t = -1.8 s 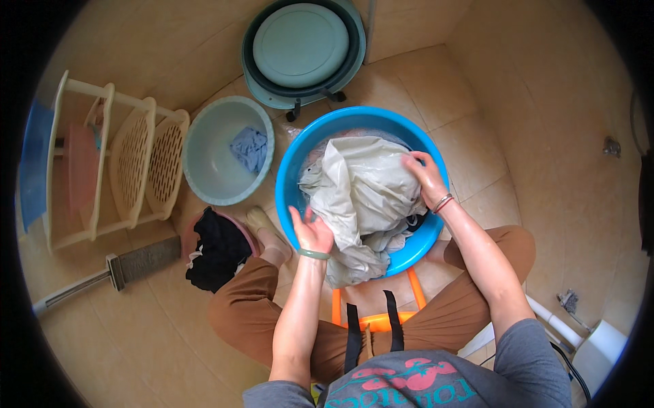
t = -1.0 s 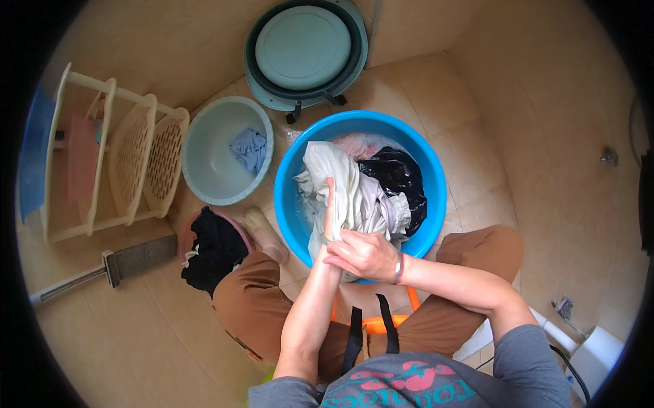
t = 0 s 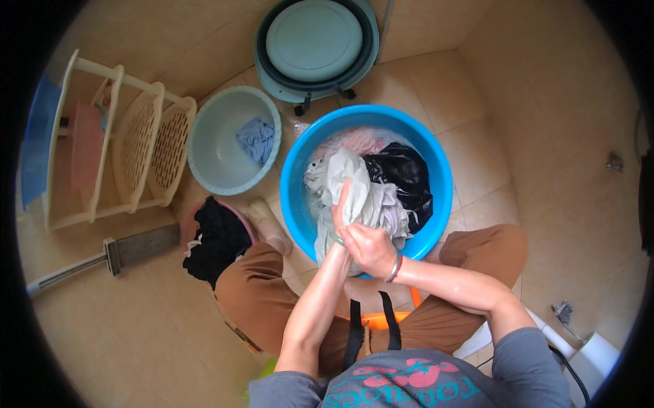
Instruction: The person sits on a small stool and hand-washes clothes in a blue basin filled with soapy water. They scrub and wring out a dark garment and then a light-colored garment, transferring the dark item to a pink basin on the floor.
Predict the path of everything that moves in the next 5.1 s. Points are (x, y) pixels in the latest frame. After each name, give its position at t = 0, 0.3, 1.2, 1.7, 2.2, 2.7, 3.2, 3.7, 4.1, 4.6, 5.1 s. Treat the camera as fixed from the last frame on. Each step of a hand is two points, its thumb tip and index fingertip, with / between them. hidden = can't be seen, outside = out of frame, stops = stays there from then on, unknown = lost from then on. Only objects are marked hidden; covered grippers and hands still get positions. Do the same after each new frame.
off-white garment: (360, 202) (350, 209) (375, 190) (367, 196) (368, 210) (372, 199) (369, 215) (379, 218) (372, 217) (374, 221) (369, 223)
left hand: (344, 189)/(359, 185) (362, 199)/(372, 197) (433, 232)/(425, 214) (364, 181)/(378, 182) (392, 209)/(392, 220) (372, 236)/(367, 226) (340, 156)/(360, 159) (334, 166)/(369, 177) (333, 179)/(338, 183) (349, 178)/(353, 177) (354, 181)/(372, 184)
right hand: (348, 233)/(350, 231) (373, 187)/(374, 192) (420, 152)/(418, 154) (346, 258)/(346, 253) (406, 156)/(403, 174) (395, 166)/(387, 148) (394, 207)/(393, 195) (412, 192)/(402, 181) (403, 180)/(396, 175) (390, 198)/(390, 180) (360, 183)/(361, 187)

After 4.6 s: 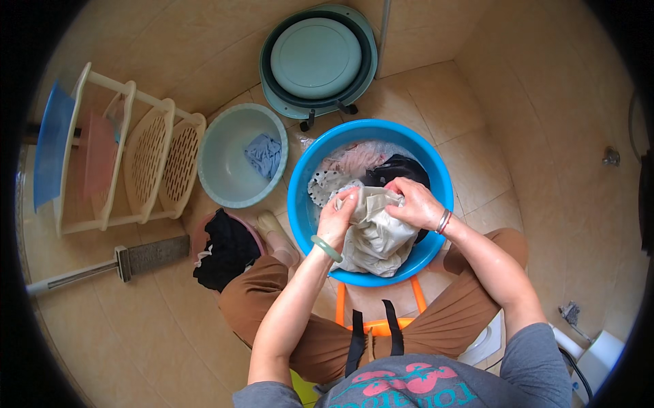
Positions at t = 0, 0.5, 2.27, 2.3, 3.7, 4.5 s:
left hand: (350, 190)/(354, 189) (356, 193)/(374, 195) (350, 191)/(357, 199) (357, 194)/(366, 201) (357, 175)/(340, 162) (328, 172)/(351, 163)
right hand: (390, 208)/(390, 190) (361, 194)/(362, 198) (353, 214)/(358, 213) (360, 202)/(365, 203) (378, 173)/(373, 157) (369, 213)/(360, 187)

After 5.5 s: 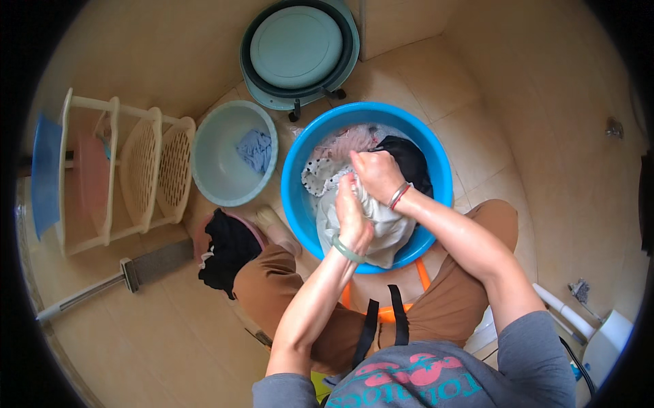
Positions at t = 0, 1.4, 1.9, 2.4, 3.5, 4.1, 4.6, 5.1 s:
off-white garment: (372, 220) (365, 223) (367, 220) (363, 205) (365, 211) (366, 223) stops
left hand: (347, 176)/(355, 174) (337, 181)/(346, 180) (341, 180)/(349, 180) (315, 159)/(334, 167) (342, 183)/(342, 189) (336, 182)/(345, 186) (332, 173)/(344, 173) (333, 178)/(340, 172)
right hand: (347, 170)/(353, 174) (339, 204)/(340, 199) (336, 203)/(343, 201) (337, 239)/(341, 231) (322, 232)/(336, 231) (335, 209)/(340, 206) (334, 220)/(334, 213) (328, 211)/(333, 202)

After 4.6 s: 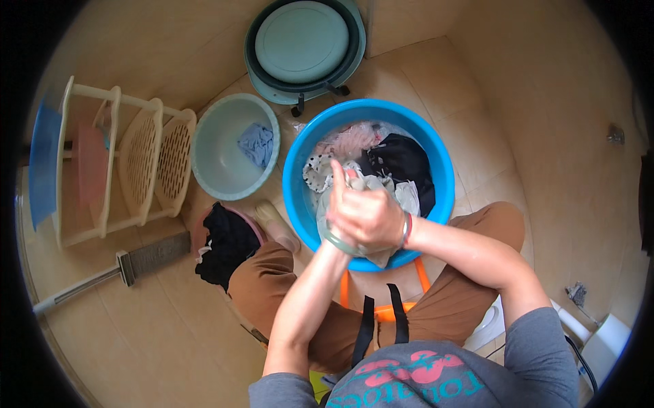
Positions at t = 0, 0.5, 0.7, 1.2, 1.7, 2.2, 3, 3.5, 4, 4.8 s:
off-white garment: (372, 218) (371, 220) (381, 208) (349, 181) (369, 192) (367, 200) (382, 215) (384, 211) (384, 212) (380, 202)
left hand: (338, 168)/(350, 168) (339, 173)/(346, 167) (338, 156)/(349, 165) (303, 132)/(303, 111) (281, 168)/(266, 154) (344, 189)/(340, 161) (337, 164)/(351, 169) (341, 181)/(352, 181) (345, 176)/(356, 182) (370, 188)/(353, 144)
right hand: (339, 215)/(339, 208) (334, 205)/(340, 197) (378, 123)/(388, 132) (345, 224)/(346, 132) (399, 168)/(383, 140) (389, 202)/(372, 168) (342, 190)/(348, 188) (347, 194)/(346, 186) (357, 178)/(362, 176) (386, 158)/(381, 155)

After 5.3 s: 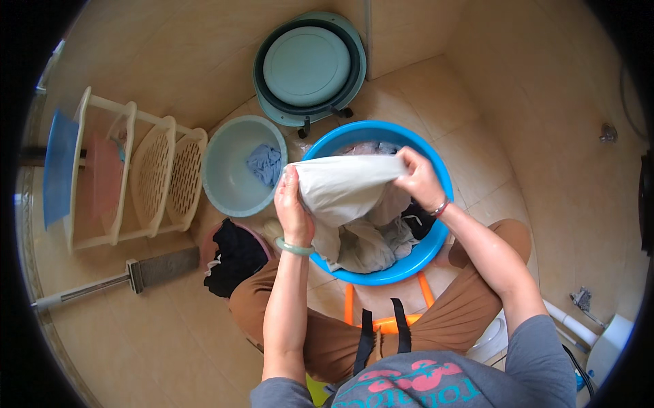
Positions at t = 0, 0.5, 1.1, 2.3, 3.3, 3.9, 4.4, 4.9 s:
off-white garment: (353, 204) (357, 210) (366, 223) (370, 212) (377, 199) (360, 204) (372, 223) (371, 220)
left hand: (287, 169)/(306, 164) (322, 166)/(342, 182) (335, 186)/(348, 187) (337, 182)/(340, 180) (323, 177)/(324, 170) (312, 161)/(318, 170) (341, 181)/(354, 184) (346, 185)/(362, 192)
right hand: (392, 183)/(389, 167) (326, 250)/(331, 236) (341, 206)/(345, 201) (374, 152)/(385, 155) (429, 140)/(420, 130) (371, 178)/(374, 163) (348, 182)/(355, 188) (356, 179)/(365, 185)

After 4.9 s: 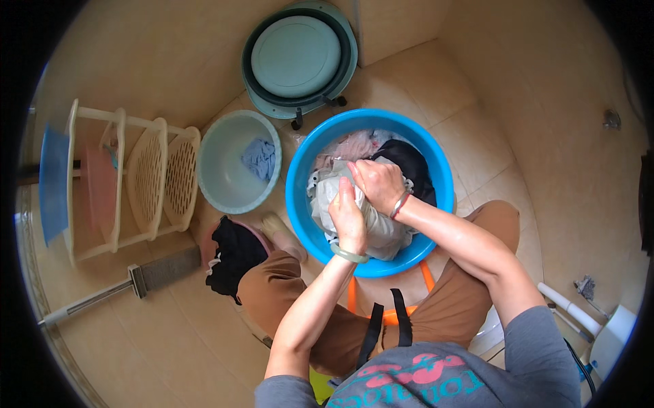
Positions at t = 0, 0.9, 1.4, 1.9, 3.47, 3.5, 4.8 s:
off-white garment: (368, 214) (366, 209) (360, 205) (378, 201) (357, 198) (362, 200) (375, 210)
left hand: (341, 180)/(358, 186) (344, 181)/(357, 183) (367, 211)/(371, 238) (356, 191)/(335, 178) (299, 162)/(315, 171) (303, 167)/(320, 175) (334, 179)/(348, 183)
right hand: (351, 172)/(360, 178) (365, 150)/(371, 158) (380, 179)/(383, 186) (427, 158)/(424, 161) (344, 235)/(330, 217) (339, 227)/(329, 212) (341, 193)/(345, 194)

